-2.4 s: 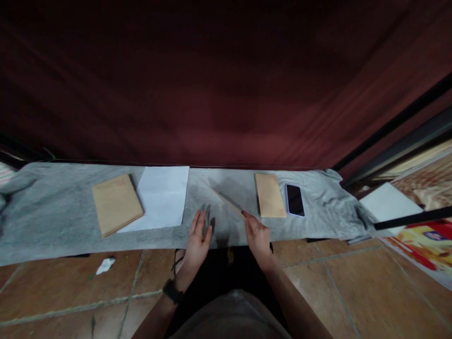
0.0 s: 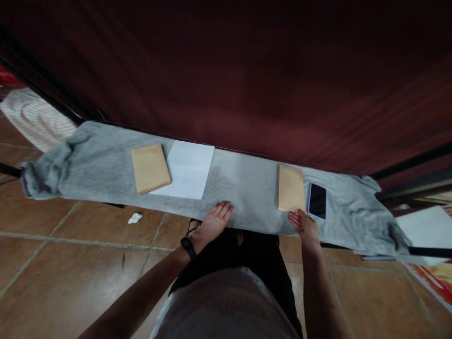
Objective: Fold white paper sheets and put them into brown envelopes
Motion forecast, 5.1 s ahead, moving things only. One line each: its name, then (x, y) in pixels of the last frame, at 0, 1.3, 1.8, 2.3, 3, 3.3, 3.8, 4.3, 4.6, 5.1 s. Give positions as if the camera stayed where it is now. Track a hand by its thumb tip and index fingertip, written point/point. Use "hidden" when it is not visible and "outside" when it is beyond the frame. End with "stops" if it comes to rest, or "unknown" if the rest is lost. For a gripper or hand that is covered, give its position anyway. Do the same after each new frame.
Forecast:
white paper sheet: (186, 170) (185, 169) (213, 178) (244, 189) stops
left hand: (224, 217)/(232, 209) (197, 192)/(197, 192) (233, 202)/(235, 200) (253, 220)/(254, 214) (231, 205)/(229, 194) (232, 207)/(230, 196) (235, 200)/(238, 188) (240, 189)/(241, 178) (244, 176)/(246, 167) (238, 167)/(235, 158)
right hand: (296, 210)/(297, 213) (293, 211)/(292, 215) (272, 208)/(267, 209) (262, 208)/(262, 206) (266, 207)/(265, 204) (269, 206)/(268, 200) (251, 196)/(250, 187) (249, 192)/(253, 182) (247, 173)/(249, 166) (256, 168)/(264, 163)

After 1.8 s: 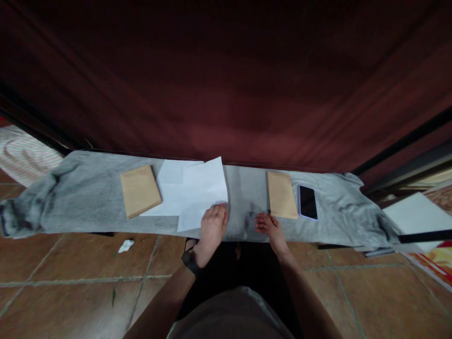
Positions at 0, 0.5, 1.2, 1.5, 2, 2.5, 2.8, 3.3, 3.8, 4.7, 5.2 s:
white paper sheet: (203, 193) (234, 200) stops
left hand: (224, 214)/(226, 212) (247, 230)/(247, 224) (224, 218)/(221, 207) (225, 219)/(223, 209) (227, 211)/(229, 199) (232, 200)/(232, 190) (235, 187)/(236, 178) (228, 179)/(225, 171) (233, 214)/(234, 201) (231, 233)/(235, 218) (225, 233)/(227, 218)
right hand: (264, 215)/(259, 217) (255, 216)/(255, 215) (259, 215)/(258, 213) (262, 214)/(260, 208) (243, 206)/(241, 197) (241, 202)/(244, 191) (237, 184)/(238, 177) (245, 178)/(253, 172) (237, 208)/(239, 196) (239, 233)/(242, 218) (250, 235)/(250, 218)

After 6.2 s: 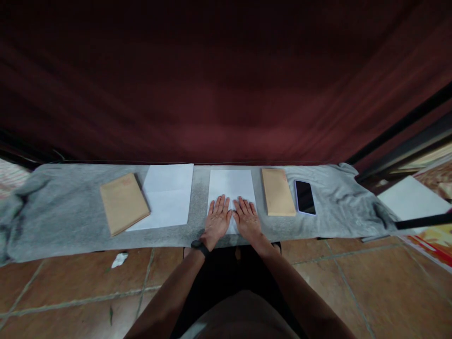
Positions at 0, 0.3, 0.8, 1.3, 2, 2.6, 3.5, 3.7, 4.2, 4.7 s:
white paper sheet: (232, 201) (232, 201) (232, 201) (232, 201) (232, 201) (232, 201) (232, 201) (232, 201) (230, 209) (232, 216)
left hand: (230, 213)/(229, 199) (228, 212)/(224, 199) (218, 213)/(212, 200) (230, 203)/(228, 192) (223, 193)/(217, 182) (223, 182)/(219, 173) (220, 236)/(224, 222) (217, 235)/(225, 223) (215, 244)/(220, 241) (206, 238)/(211, 236)
right hand: (235, 214)/(235, 202) (238, 212)/(240, 199) (244, 212)/(248, 200) (235, 202)/(235, 192) (241, 190)/(245, 181) (236, 179)/(242, 172) (245, 234)/(244, 218) (245, 235)/(244, 219) (258, 241)/(246, 233) (255, 241)/(250, 241)

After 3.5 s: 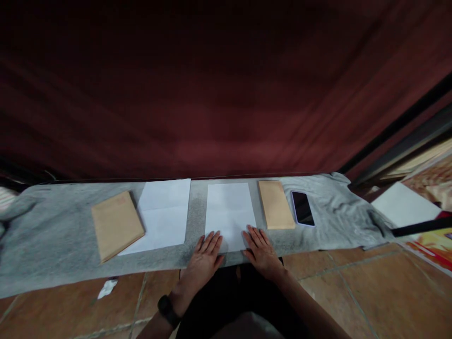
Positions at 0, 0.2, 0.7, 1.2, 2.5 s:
white paper sheet: (230, 215) (230, 215) (229, 225) (231, 231) (229, 220)
left hand: (219, 255)/(223, 239) (216, 254)/(224, 240) (214, 265)/(220, 261) (205, 258)/(210, 255) (209, 219)/(207, 224)
right hand: (246, 251)/(243, 234) (246, 252)/(243, 235) (259, 258)/(246, 250) (257, 259)/(251, 258) (250, 219)/(252, 222)

